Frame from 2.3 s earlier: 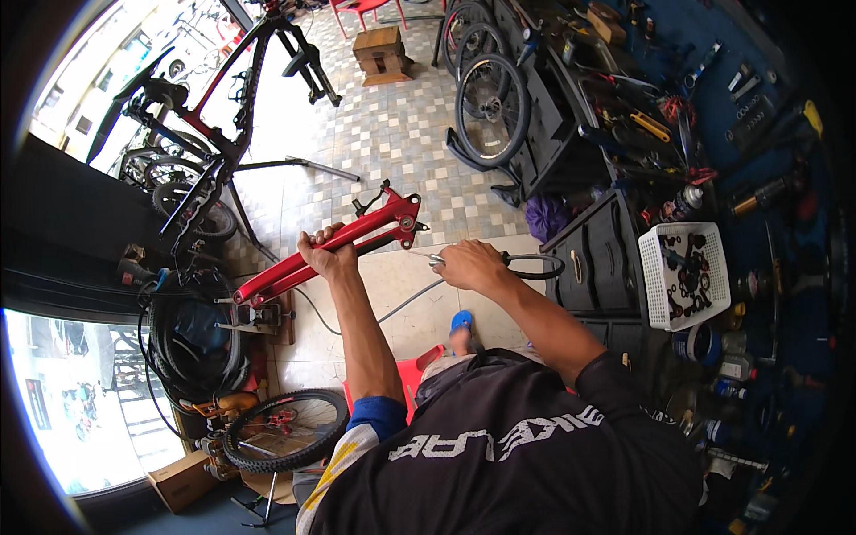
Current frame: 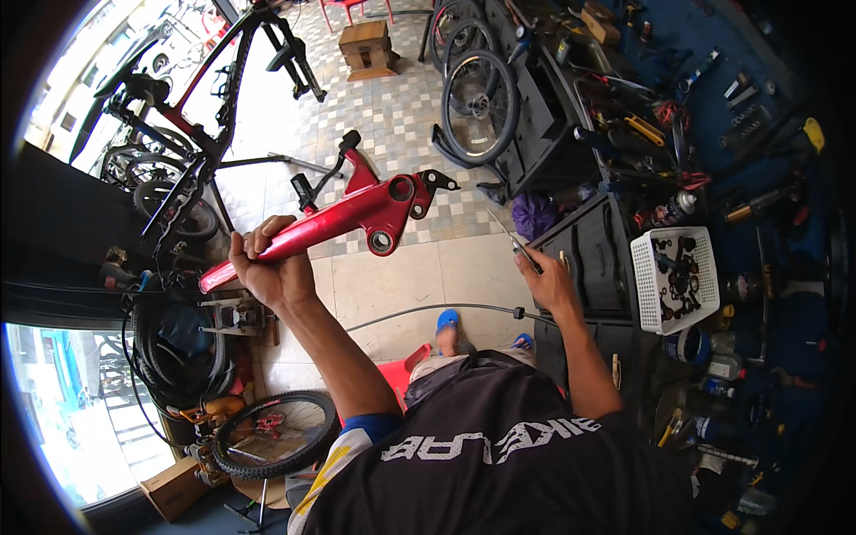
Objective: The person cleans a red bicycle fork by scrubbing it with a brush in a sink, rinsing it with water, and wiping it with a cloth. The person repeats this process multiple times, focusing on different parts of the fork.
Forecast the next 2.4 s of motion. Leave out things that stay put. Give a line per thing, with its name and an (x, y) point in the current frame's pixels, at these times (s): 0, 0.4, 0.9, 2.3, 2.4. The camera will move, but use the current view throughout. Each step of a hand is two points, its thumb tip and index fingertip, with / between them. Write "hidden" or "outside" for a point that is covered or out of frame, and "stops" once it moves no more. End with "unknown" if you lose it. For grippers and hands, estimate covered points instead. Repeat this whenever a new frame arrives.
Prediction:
red bicycle fork (swingarm): (328, 225) (328, 214) (374, 212) (656, 235) (672, 243)
metal air blow gun on a hose: (524, 253) (533, 251) (573, 265) hidden hidden
left hand: (230, 235)/(245, 259) (220, 220)/(237, 247) (307, 181)/(315, 204) (673, 230)/(677, 256) (690, 254)/(694, 276)
right hand: (520, 256)/(524, 248) (527, 255)/(531, 248) (563, 281)/(568, 281) (642, 343)/(669, 309) (650, 351)/(675, 319)

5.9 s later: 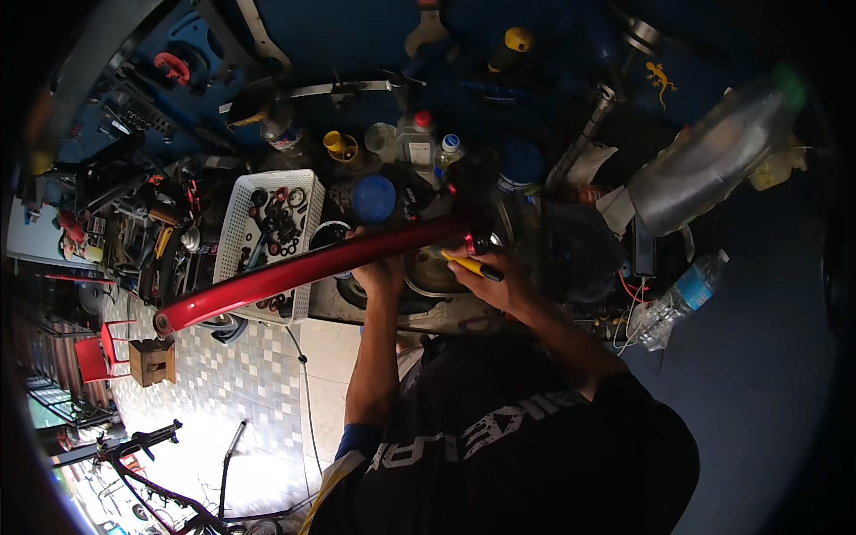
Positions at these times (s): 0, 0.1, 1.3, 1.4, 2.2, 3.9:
red bicycle fork (swingarm): (318, 263) (318, 271) (254, 245) (253, 241) (293, 159) (348, 151)
left hand: (354, 231)/(362, 237) (347, 235)/(357, 240) (321, 261)/(322, 260) (322, 260)/(323, 259) (382, 191)/(360, 186) (409, 231)/(396, 230)
right hand: (454, 272)/(449, 256) (449, 272)/(445, 256) (475, 283)/(476, 263) (476, 283)/(478, 264) (478, 261)/(478, 256) (460, 260)/(464, 249)

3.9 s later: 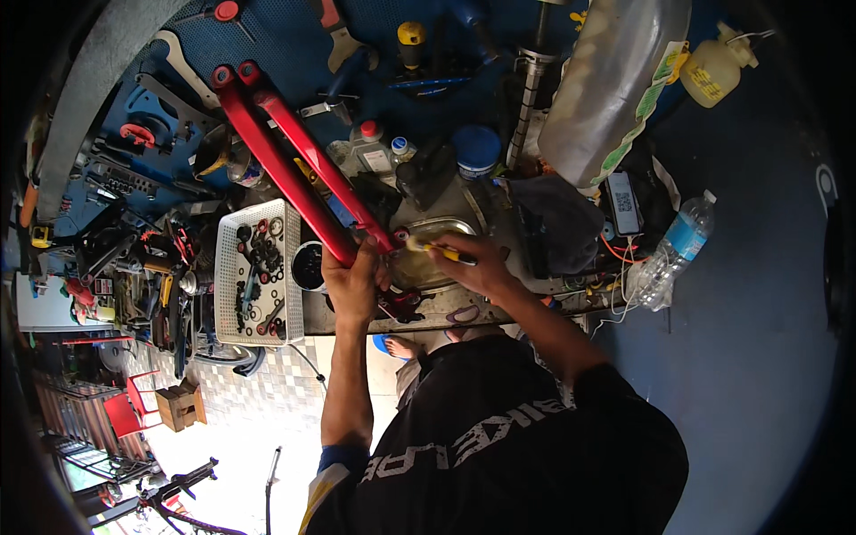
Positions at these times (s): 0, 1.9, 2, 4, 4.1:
red bicycle fork (swingarm): (301, 174) (314, 357) (313, 350) (298, 303) (298, 302)
yellow-handled brush: (440, 250) (482, 234) (481, 238) (455, 261) (455, 259)
left hand: (371, 235)/(359, 237) (311, 284)/(297, 284) (325, 277)/(305, 273) (299, 272)/(299, 277) (299, 278)/(299, 283)
right hand: (434, 254)/(437, 242) (472, 238)/(475, 233) (472, 245)/(475, 238) (465, 267)/(454, 255) (474, 261)/(452, 244)

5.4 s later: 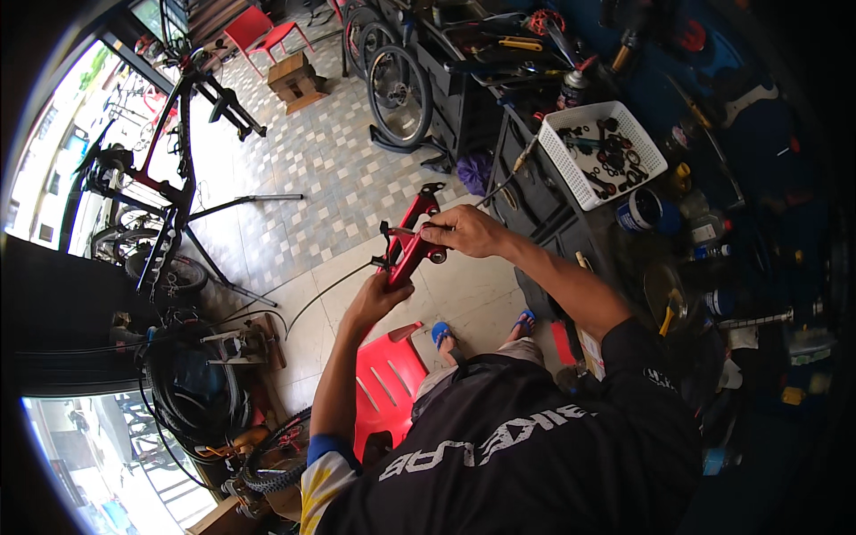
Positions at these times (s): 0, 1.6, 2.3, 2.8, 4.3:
red bicycle fork (swingarm): (405, 257) (382, 257) (395, 258) (428, 240) (442, 254)
left hand: (415, 286)/(401, 287) (411, 274)/(399, 267) (416, 287)/(398, 283) (433, 274)/(417, 276) (431, 306)/(414, 310)
right hand: (431, 230)/(441, 238) (455, 246)/(442, 239) (461, 258)/(458, 240) (465, 234)/(462, 225) (487, 208)/(488, 203)

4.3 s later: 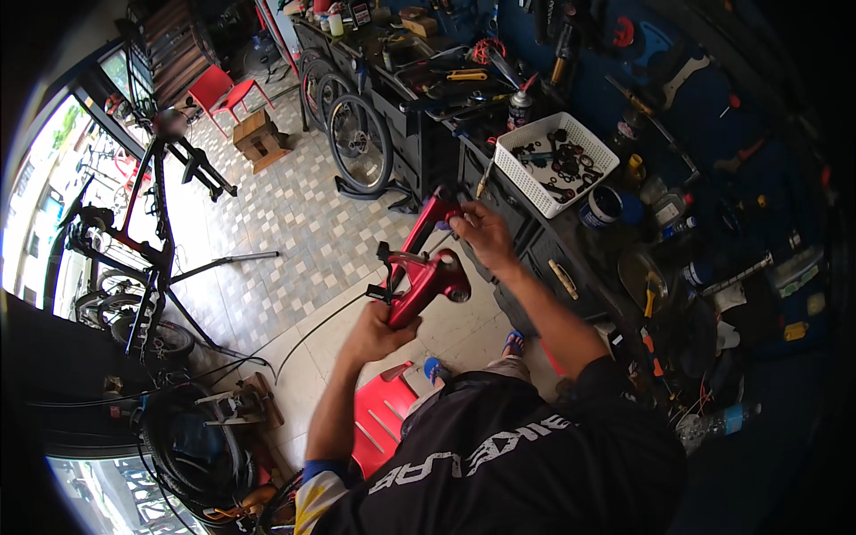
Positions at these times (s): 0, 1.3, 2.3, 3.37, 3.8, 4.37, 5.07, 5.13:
red bicycle fork (swingarm): (417, 274) (406, 265) (408, 262) (405, 271) (414, 260) (378, 257) (374, 195) (370, 191)
left hand: (416, 325)/(401, 332) (421, 300)/(404, 310) (409, 302)/(391, 310) (408, 320)/(397, 317) (417, 312)/(400, 317) (380, 304)/(365, 305) (391, 226)/(378, 233) (390, 220)/(379, 225)
right hand: (451, 225)/(452, 221) (451, 196)/(449, 199) (448, 266)/(448, 255) (465, 227)/(469, 218) (454, 210)/(455, 205) (438, 212)/(438, 202) (417, 146)/(419, 147) (416, 145)/(418, 145)

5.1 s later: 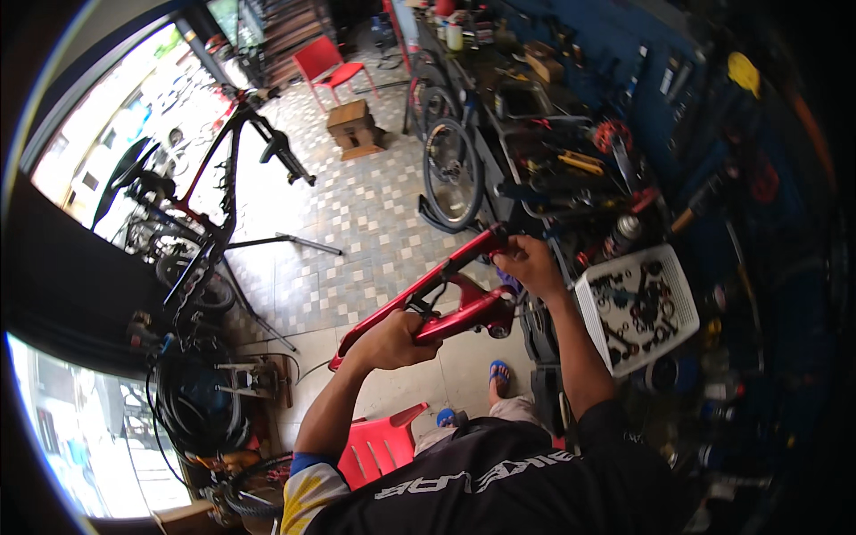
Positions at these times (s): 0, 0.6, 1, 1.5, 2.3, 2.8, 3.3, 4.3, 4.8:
red bicycle fork (swingarm): (428, 302) (441, 279) (405, 310) (392, 313) (392, 315) (359, 347) (352, 353) (327, 349) (306, 341)
metal air blow gun on a hose: (558, 294) (558, 294) (558, 294) (558, 294) (564, 296) (580, 278) (427, 308) (379, 317) (361, 323)
left hand: (435, 349)/(424, 345) (437, 331)/(418, 335) (413, 356)/(398, 362) (386, 361)/(370, 364) (407, 322)/(400, 324) (376, 328)/(372, 328) (370, 327)/(364, 327) (352, 344)/(344, 328) (337, 343)/(344, 324)
right hand: (496, 261)/(500, 254) (496, 231)/(499, 226) (466, 249)/(467, 242) (441, 266)/(447, 257) (541, 297)/(550, 300) (558, 278)/(560, 276) (417, 314)/(436, 307) (375, 326)/(392, 323) (366, 331)/(378, 326)

